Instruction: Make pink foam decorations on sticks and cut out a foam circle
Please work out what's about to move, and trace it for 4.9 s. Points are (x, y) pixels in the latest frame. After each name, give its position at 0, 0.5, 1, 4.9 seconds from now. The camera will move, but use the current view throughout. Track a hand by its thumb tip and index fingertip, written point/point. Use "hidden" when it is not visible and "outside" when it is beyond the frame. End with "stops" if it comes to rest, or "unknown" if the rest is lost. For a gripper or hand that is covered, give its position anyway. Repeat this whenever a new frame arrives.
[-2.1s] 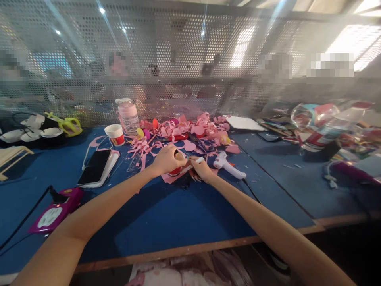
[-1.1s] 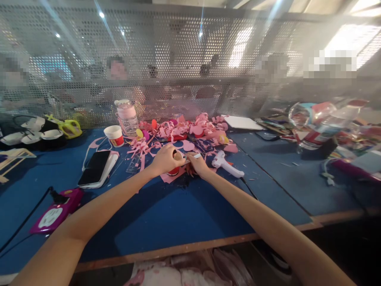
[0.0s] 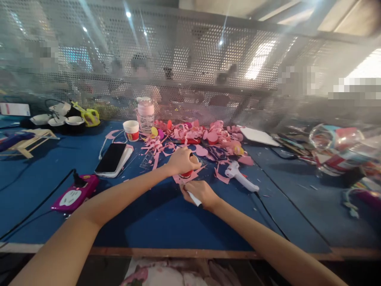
white marker pen: (193, 197) (174, 186) (175, 186) hidden
right hand: (182, 187)/(187, 194) (175, 181)/(170, 177) (179, 183)/(172, 177) unknown

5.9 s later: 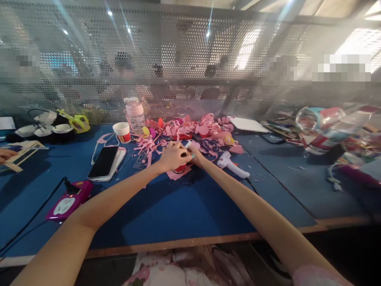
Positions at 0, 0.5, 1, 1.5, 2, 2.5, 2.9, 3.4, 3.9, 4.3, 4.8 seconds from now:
red and white paper cup: (180, 165) (180, 165) (180, 166) (180, 166) (166, 148) (161, 154) (160, 153) stops
white marker pen: hidden (194, 150) (199, 156) (201, 158) (196, 151) (197, 147) (197, 148) (198, 147) (190, 156) (191, 155) (196, 153)
left hand: (193, 155)/(187, 159) (191, 156)/(187, 158) (190, 158)/(187, 157) (190, 157)/(187, 159) (173, 140)/(167, 137) (177, 142)/(177, 144) (181, 151)/(182, 152) (180, 149)/(181, 150) (181, 148)/(179, 155) (181, 147)/(178, 153) (183, 176)/(176, 150)

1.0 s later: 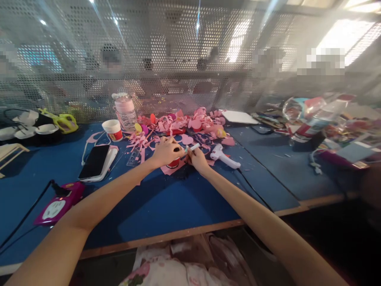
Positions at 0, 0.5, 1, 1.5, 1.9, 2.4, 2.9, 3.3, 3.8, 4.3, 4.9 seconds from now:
red and white paper cup: (174, 160) (174, 161) (159, 144) (153, 150) (153, 149) stops
white marker pen: (192, 149) (193, 152) (189, 145) (190, 141) (190, 141) (190, 141) (183, 150) (184, 149) (188, 147) stops
pink foam sheet with a traced circle: (173, 167) (173, 167) (173, 167) (173, 167) (173, 167) (173, 167) (173, 167) (173, 167) (176, 166) (171, 161) (163, 141)
left hand: (183, 152)/(180, 152) (183, 151)/(180, 153) (166, 136)/(160, 132) (169, 137)/(170, 139) (174, 146)/(175, 147) (173, 144)/(174, 144) (174, 142)/(172, 149) (173, 142)/(171, 148) (177, 170)/(169, 146) (177, 164)/(176, 138) (166, 143)/(159, 114)
right hand: (185, 146)/(188, 151) (188, 148)/(190, 155) (188, 140)/(189, 146) (200, 134)/(193, 138) (196, 137)/(195, 141) (195, 138)/(195, 141) (184, 152)/(186, 156) (184, 151)/(184, 156) (196, 141)/(199, 134) (194, 141)/(201, 132) (191, 139)/(198, 132)

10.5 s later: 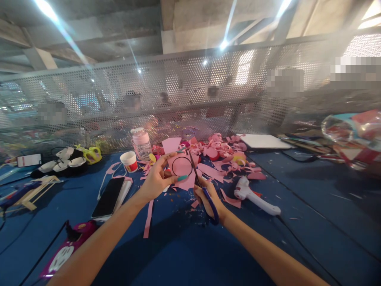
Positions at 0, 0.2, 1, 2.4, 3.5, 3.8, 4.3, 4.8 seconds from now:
pink foam sheet with a traced circle: (182, 167) (181, 167) (180, 167) (179, 167) (164, 152) (169, 155) (172, 159) (166, 153)
blue-handled scissors: (201, 188) (201, 188) (200, 187) (200, 187) (202, 184) (201, 185) (200, 187) (199, 179)
left hand: (182, 177)/(176, 152) (182, 178)/(176, 151) (179, 178)/(176, 152) (179, 178)/(177, 154) (168, 161)/(156, 140) (172, 167)/(162, 142) (174, 170)/(166, 146) (168, 164)/(158, 142)
right hand: (191, 185)/(194, 190) (191, 184)/(194, 189) (190, 184)/(194, 190) (190, 186)/(192, 190) (193, 184)/(196, 195) (192, 185)/(189, 188) (189, 185)/(193, 187) (195, 180)/(201, 176)

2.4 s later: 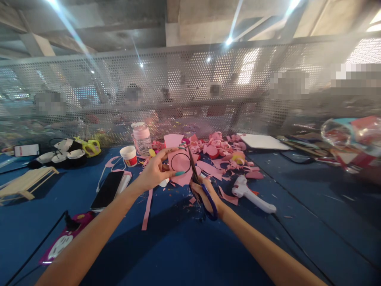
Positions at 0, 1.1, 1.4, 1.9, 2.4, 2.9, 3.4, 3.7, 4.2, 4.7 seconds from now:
pink foam sheet with a traced circle: (180, 163) (166, 147) (171, 150) (174, 154) (167, 148) stops
blue-handled scissors: (199, 184) (202, 181) (201, 181) (200, 183) (199, 176) (198, 175) (198, 176) (199, 177) (194, 180) (203, 176)
left hand: (180, 173)/(178, 149) (170, 156)/(158, 135) (173, 162)/(164, 137) (175, 165)/(168, 141) (170, 159)/(160, 136) stops
right hand: (190, 182)/(191, 186) (193, 180)/(196, 191) (192, 181)/(188, 184) (189, 181)/(192, 183) (195, 177)/(201, 172) (195, 177)/(204, 172) (192, 177)/(202, 176) (193, 178)/(201, 173) (188, 182)/(199, 175) (198, 172)/(189, 178)

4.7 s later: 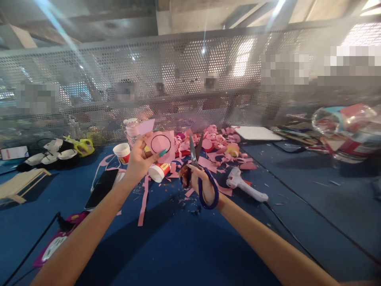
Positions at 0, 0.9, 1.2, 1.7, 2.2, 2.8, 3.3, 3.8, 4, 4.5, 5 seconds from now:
pink foam sheet with a traced circle: (161, 145) (160, 144) (160, 144) (160, 145) (154, 141) (154, 145) hidden hidden hidden hidden (161, 154)
blue-handled scissors: (197, 170) (196, 172) (196, 170) (195, 175) (187, 160) (190, 154) (183, 156) (183, 156) (184, 155) (185, 156) (196, 157)
left hand: (163, 154)/(153, 133) (163, 154)/(153, 132) (163, 154)/(153, 132) (163, 154)/(153, 132) (158, 149)/(146, 129) (157, 151)/(151, 136) (175, 176)/(175, 176) (174, 171)/(169, 175) (173, 170)/(167, 175) (177, 172)/(174, 174) (166, 157)/(161, 143)
right hand: (191, 166)/(183, 173) (194, 165)/(185, 177) (188, 163)/(191, 182) (180, 179)/(184, 161) (184, 175)/(198, 153) (195, 160)/(194, 151) (184, 168)/(184, 155) (183, 170)/(184, 154) (183, 171)/(185, 153) (183, 172)/(185, 157) (193, 164)/(192, 158)

